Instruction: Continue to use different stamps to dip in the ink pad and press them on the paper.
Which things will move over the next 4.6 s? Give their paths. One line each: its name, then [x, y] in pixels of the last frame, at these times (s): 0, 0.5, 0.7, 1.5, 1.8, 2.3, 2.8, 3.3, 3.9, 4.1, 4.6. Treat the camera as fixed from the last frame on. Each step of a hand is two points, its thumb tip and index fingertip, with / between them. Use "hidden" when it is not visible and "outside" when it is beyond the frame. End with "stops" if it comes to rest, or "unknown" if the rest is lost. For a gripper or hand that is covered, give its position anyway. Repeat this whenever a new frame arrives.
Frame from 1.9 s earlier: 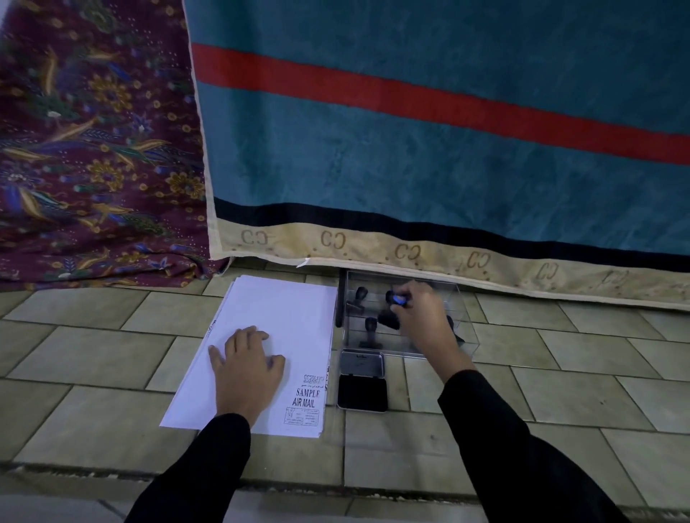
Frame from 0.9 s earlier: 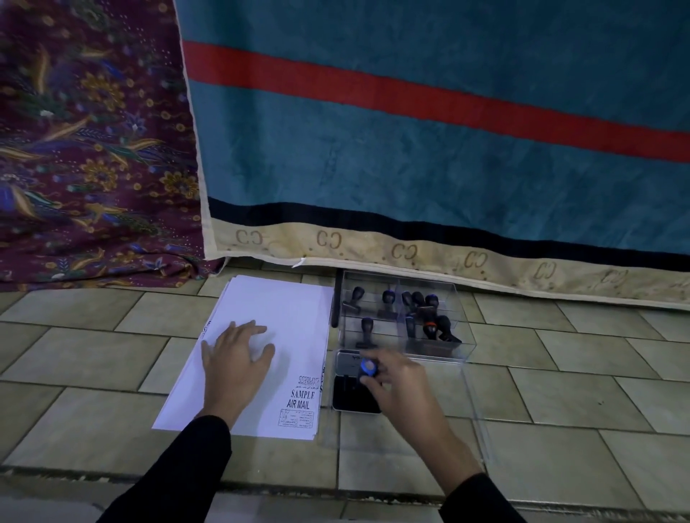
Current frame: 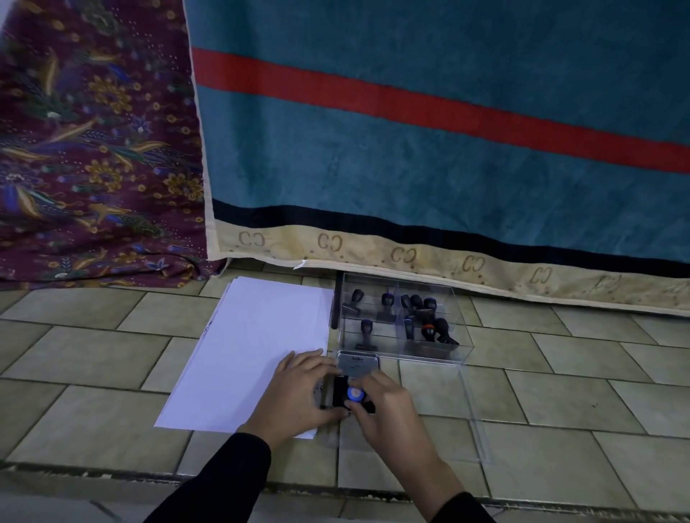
black rubber stamp with blue cap: [355, 399] [355, 380] [356, 374] [310, 358] [309, 361] [308, 364] [317, 343] [396, 317] hidden hidden hidden
black rubber stamp with labeled purple cap: [354, 302] [354, 302] [354, 302] [354, 302] [354, 302] [354, 302] [354, 302] [354, 302] [354, 302] [353, 305] [360, 285]
left hand: [351, 410]/[344, 367] [349, 410]/[342, 364] [350, 410]/[343, 366] [269, 351]/[267, 331] stops
right hand: [349, 398]/[347, 385] [352, 376]/[351, 366] [353, 371]/[351, 361] [309, 350]/[310, 347] [307, 357]/[306, 348] [310, 360]/[309, 356] [317, 338]/[319, 327] [394, 312]/[400, 296] [368, 292]/[368, 286] [358, 293]/[362, 297] [362, 283]/[362, 268]

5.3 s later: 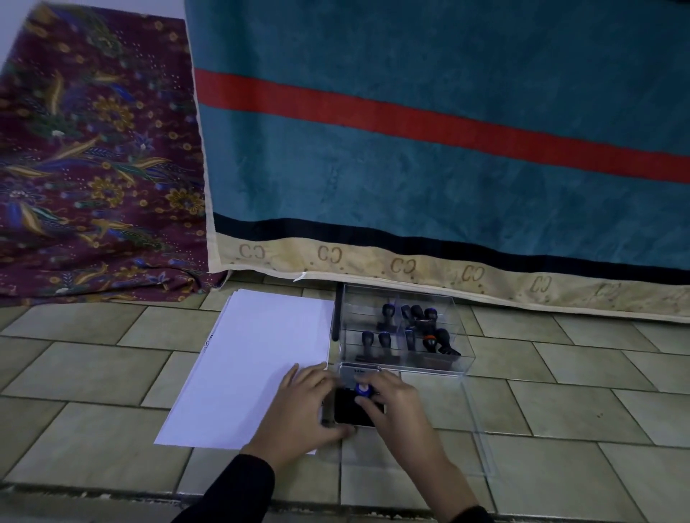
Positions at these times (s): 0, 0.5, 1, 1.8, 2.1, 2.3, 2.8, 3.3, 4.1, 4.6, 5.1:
black rubber stamp with labeled purple cap: [361, 396] [360, 402] [352, 380] [311, 369] [311, 371] [313, 365] [369, 327] [351, 339] stops
black rubber stamp with purple cap: [387, 316] [387, 316] [387, 316] [387, 316] [387, 316] [387, 316] [387, 313] [387, 311] [381, 304] [369, 379] [359, 393]
left hand: [356, 427]/[348, 380] [356, 425]/[346, 379] [268, 361]/[264, 341] [267, 364]/[263, 344] [268, 365]/[262, 343] [269, 365]/[262, 345] [267, 369]/[263, 349] [267, 368]/[263, 348] [266, 367]/[262, 345] [332, 390]/[323, 354] [357, 423]/[342, 378]
right hand: [359, 397]/[353, 377] [356, 403]/[351, 385] [349, 381]/[351, 360] [311, 367]/[311, 358] [313, 370]/[313, 364] [314, 359]/[314, 349] [370, 320]/[378, 309] [389, 305]/[382, 306] [383, 301]/[385, 290] [365, 380]/[366, 351] [357, 391]/[356, 381]

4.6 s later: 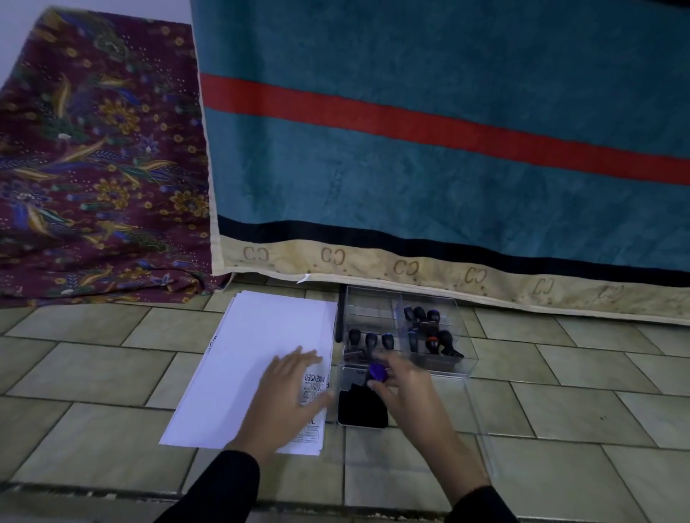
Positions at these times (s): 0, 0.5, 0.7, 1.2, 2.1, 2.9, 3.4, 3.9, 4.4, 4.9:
black rubber stamp with purple cap: [373, 381] [362, 394] [363, 391] [365, 391] [316, 359] [316, 358] [386, 329] [380, 336] stops
black rubber stamp with light blue cap: [409, 315] [409, 315] [409, 315] [409, 315] [409, 315] [409, 315] [409, 315] [409, 315] [410, 312] [416, 299]
left hand: [336, 391]/[326, 355] [361, 424]/[346, 380] [362, 426]/[347, 380] [275, 361]/[271, 341] [273, 368]/[268, 346] stops
right hand: [368, 381]/[369, 352] [361, 392]/[359, 382] [359, 389]/[358, 375] [360, 390]/[357, 373] [313, 356]/[313, 341] [318, 353]/[315, 345] [383, 327]/[388, 321] [402, 314]/[398, 307] [414, 310]/[411, 305] [414, 295]/[416, 284]

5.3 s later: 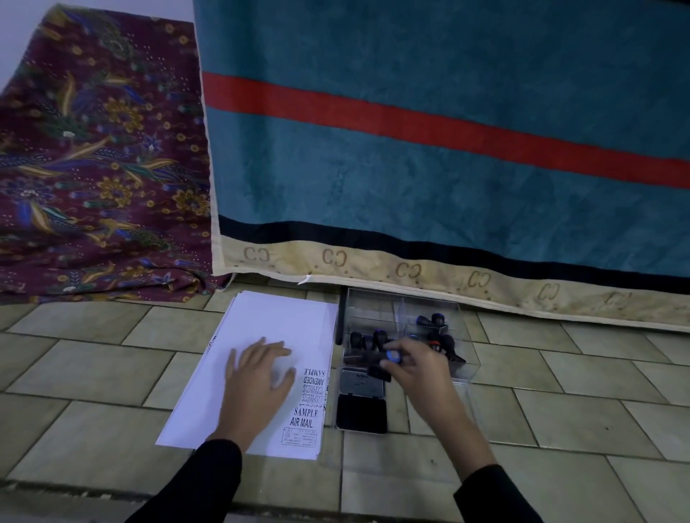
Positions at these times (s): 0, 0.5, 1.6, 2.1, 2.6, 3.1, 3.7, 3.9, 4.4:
black rubber stamp with light blue cap: [386, 364] [366, 397] [364, 414] [324, 352] [316, 354] [316, 358] [379, 294] [378, 303] [355, 316]
left hand: [291, 368]/[288, 352] [353, 428]/[344, 376] [338, 396]/[332, 365] [269, 370]/[262, 347] [269, 370]/[262, 347] [273, 370]/[261, 352] stops
right hand: [383, 362]/[385, 348] [367, 394]/[360, 374] [359, 413]/[360, 404] [325, 346]/[322, 334] [316, 348]/[317, 341] [320, 355]/[320, 355] [378, 293]/[380, 279] [382, 300]/[384, 291] [393, 300]/[383, 297]

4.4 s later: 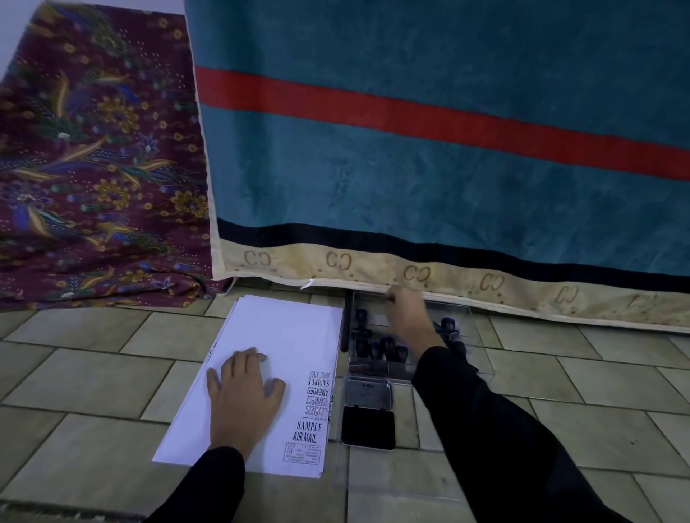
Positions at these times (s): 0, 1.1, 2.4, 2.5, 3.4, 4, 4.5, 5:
black rubber stamp with blue cap: hidden [392, 375] [369, 417] [359, 390] [320, 356] [319, 357] [388, 299] [392, 319]
left hand: [272, 383]/[264, 363] [275, 377]/[276, 362] [309, 376]/[305, 354] [281, 365]/[277, 342] [277, 372]/[275, 348] [279, 371]/[274, 353] stops
right hand: [401, 304]/[390, 302] [386, 374]/[387, 352] [365, 414]/[362, 396] [360, 385]/[357, 364] [322, 350]/[318, 336] [326, 351]/[324, 345] [389, 298]/[394, 285] [398, 313]/[395, 311]

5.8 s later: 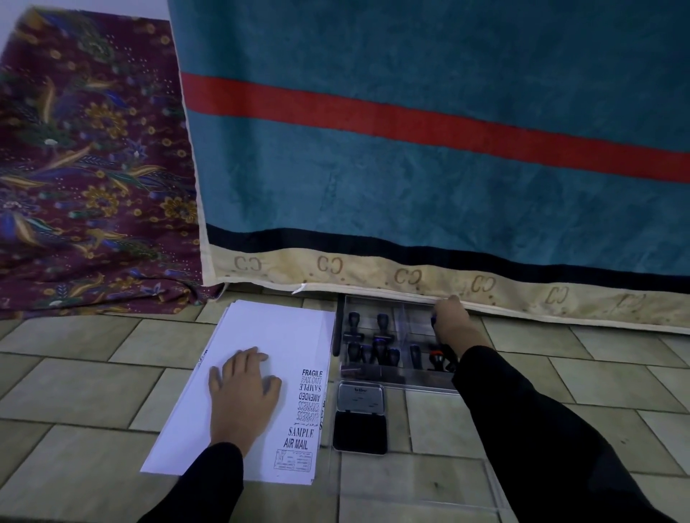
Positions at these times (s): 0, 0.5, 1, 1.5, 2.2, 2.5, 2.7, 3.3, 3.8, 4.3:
black rubber stamp with purple cap: [438, 324] [389, 367] [365, 421] [363, 425] [363, 440] [339, 359] [322, 353] [314, 354] [312, 355] [352, 309]
left hand: [269, 378]/[265, 361] [278, 376]/[277, 363] [352, 459]/[346, 402] [352, 452]/[343, 406] [271, 375]/[269, 359] [261, 378]/[253, 356] [272, 383]/[262, 355] [276, 384]/[265, 356] [274, 379]/[264, 360] [273, 382]/[262, 363]
right hand: [439, 321]/[437, 313] [383, 375]/[380, 351] [358, 421]/[359, 404] [357, 425]/[359, 406] [356, 438]/[356, 411] [337, 357]/[339, 336] [319, 348]/[321, 333] [313, 350]/[313, 334] [315, 351]/[317, 343] [346, 315]/[350, 298]

